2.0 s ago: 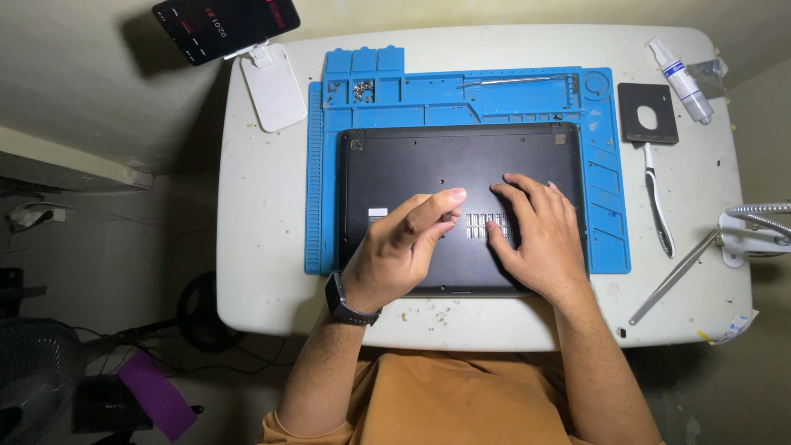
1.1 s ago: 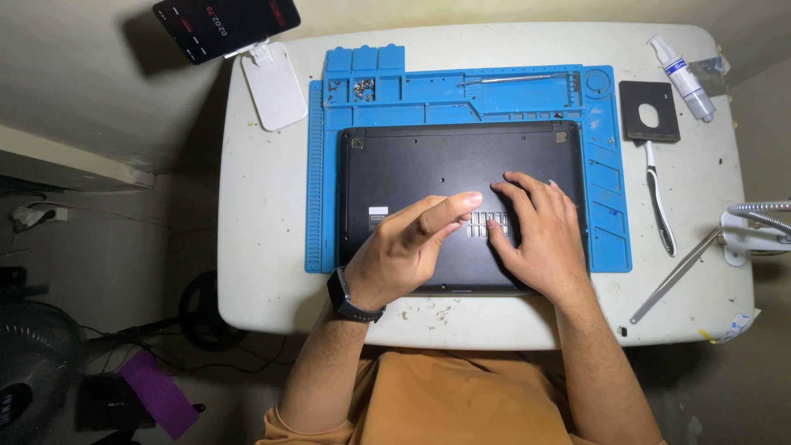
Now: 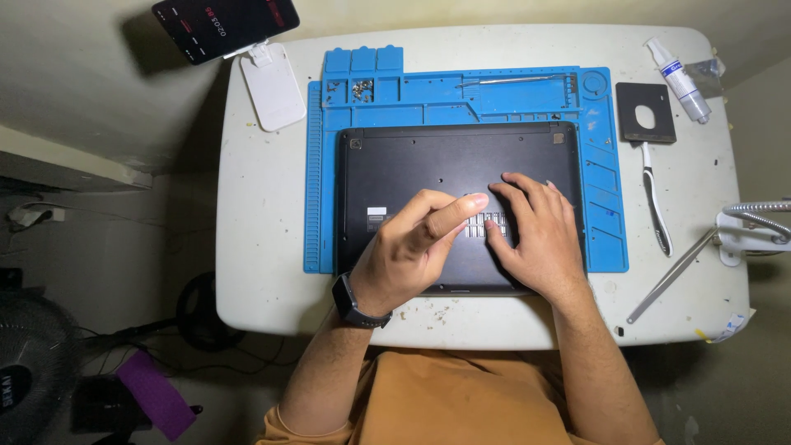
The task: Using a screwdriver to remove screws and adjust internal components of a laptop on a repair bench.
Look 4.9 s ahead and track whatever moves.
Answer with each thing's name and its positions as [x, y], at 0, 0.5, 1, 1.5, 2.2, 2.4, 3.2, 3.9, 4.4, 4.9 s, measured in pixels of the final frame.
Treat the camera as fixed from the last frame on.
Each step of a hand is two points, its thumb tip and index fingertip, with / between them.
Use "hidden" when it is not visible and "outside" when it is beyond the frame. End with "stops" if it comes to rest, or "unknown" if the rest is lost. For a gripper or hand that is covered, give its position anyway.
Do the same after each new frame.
precision screwdriver with blue cap: hidden hidden hidden hidden [397, 196] [414, 206] [426, 208] [423, 211] [429, 209] [430, 210]
left hand: [459, 223]/[482, 199] [462, 224]/[479, 198] [456, 222]/[477, 192] [456, 218]/[466, 185] [407, 198]/[357, 151] [422, 209]/[393, 162] [434, 216]/[420, 173] [431, 218]/[416, 179] [436, 219]/[431, 184] [436, 220]/[431, 185]

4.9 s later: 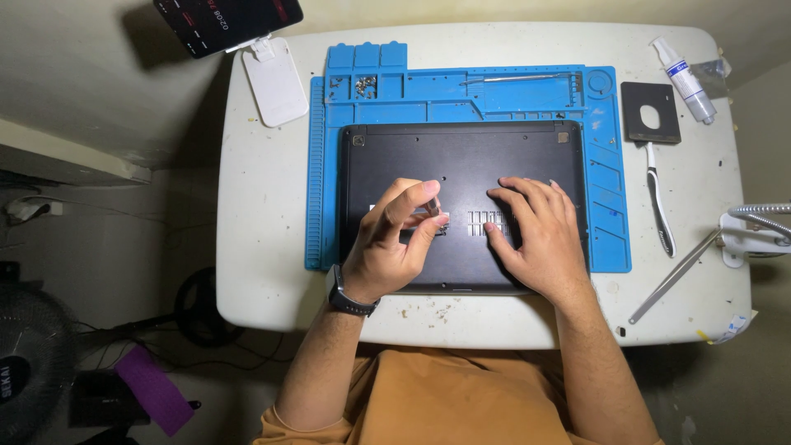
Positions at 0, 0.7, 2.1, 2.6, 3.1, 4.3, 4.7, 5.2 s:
precision screwdriver with blue cap: [434, 208] hidden [440, 212] [402, 213] [403, 230] stops
left hand: [440, 218]/[436, 183] [463, 221]/[478, 195] [446, 217]/[448, 186] [401, 208]/[342, 178] [393, 231]/[385, 226] [390, 230]/[387, 226] stops
right hand: [488, 226]/[493, 195] [488, 225]/[493, 195] [488, 226]/[493, 193] [471, 241]/[475, 237] [472, 229]/[472, 228] stops

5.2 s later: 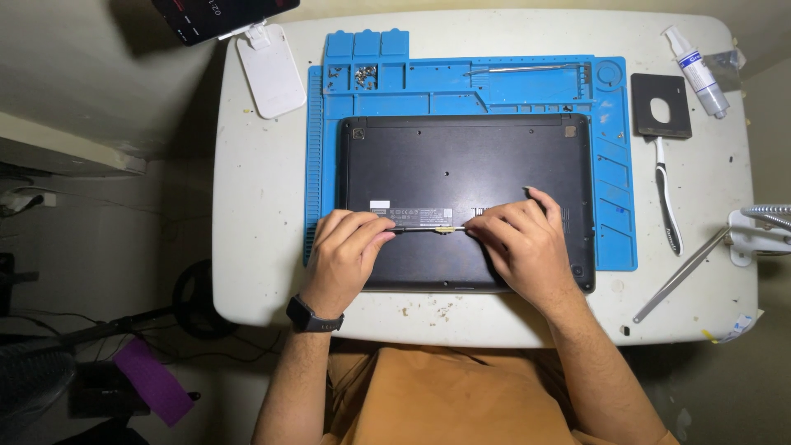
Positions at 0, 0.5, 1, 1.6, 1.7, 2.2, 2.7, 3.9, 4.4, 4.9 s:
precision screwdriver with blue cap: [400, 229] [386, 228] [393, 220] [421, 222] [436, 217] hidden hidden [445, 218] [425, 213] [372, 204]
left hand: [392, 234]/[392, 226] [377, 229]/[344, 191] [387, 212]/[381, 213] [432, 219]/[434, 217] [441, 216]/[454, 204] [468, 219]/[488, 185] [455, 224]/[478, 193] [449, 222]/[459, 196] [436, 222]/[426, 187] [372, 194]/[285, 165]
right hand: [471, 228]/[470, 226] [460, 232]/[462, 230] [472, 219]/[468, 216] [472, 220]/[468, 217] [471, 219]/[469, 216] [457, 248]/[462, 245] [457, 246]/[464, 246] [456, 248]/[459, 242] [457, 248]/[459, 227] [463, 236]/[465, 229]

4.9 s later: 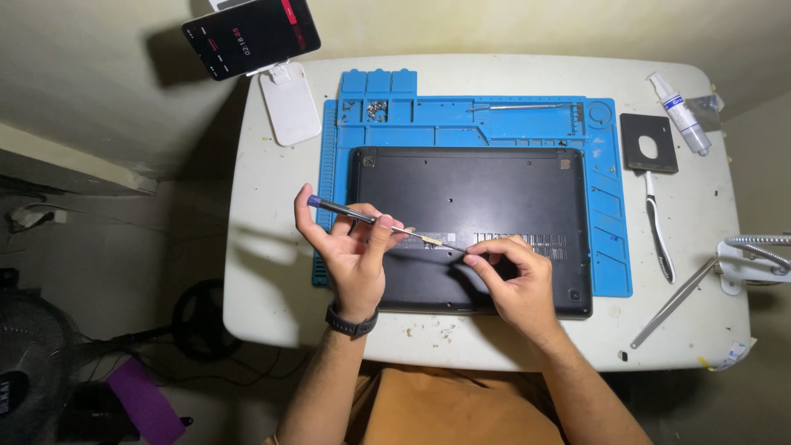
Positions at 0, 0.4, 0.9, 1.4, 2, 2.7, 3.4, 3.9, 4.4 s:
precision screwdriver with blue cap: [384, 225] [385, 223] [389, 225] [430, 207] [594, 186] [652, 208] [675, 194] stops
left hand: [385, 216]/[305, 188] [392, 215]/[318, 192] [404, 219]/[334, 192] [435, 213]/[387, 160] [592, 193]/[599, 142] [645, 211]/[707, 189] [673, 208]/[729, 167] [664, 209]/[722, 166] [657, 201]/[721, 163]
right hand: [467, 258]/[470, 251] [454, 251]/[451, 248] [452, 249]/[460, 239] [564, 254]/[559, 245] [589, 267]/[598, 239] [597, 274]/[605, 243] [596, 272]/[602, 246] [583, 271]/[602, 252] [577, 270]/[601, 252]

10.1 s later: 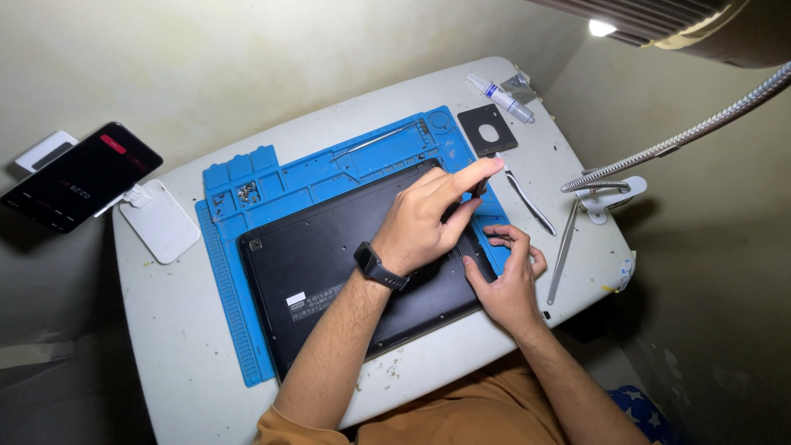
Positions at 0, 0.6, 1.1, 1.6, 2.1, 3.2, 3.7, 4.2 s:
precision screwdriver with blue cap: [478, 190] [478, 192] [480, 190] [481, 188] [482, 192] [465, 179] [346, 216] [300, 229]
left hand: [483, 199]/[499, 158] [488, 203]/[500, 160] [485, 201]/[501, 154] [481, 201]/[499, 155] [485, 202]/[499, 159] [477, 189]/[472, 138] [339, 205]/[265, 171] [289, 223]/[209, 212]
right hand: [465, 260]/[496, 232] [466, 259]/[495, 232] [466, 259]/[496, 232] [466, 258]/[496, 232] [466, 259]/[500, 231] [467, 257]/[498, 231] [456, 269]/[474, 249] [382, 245]/[388, 235]

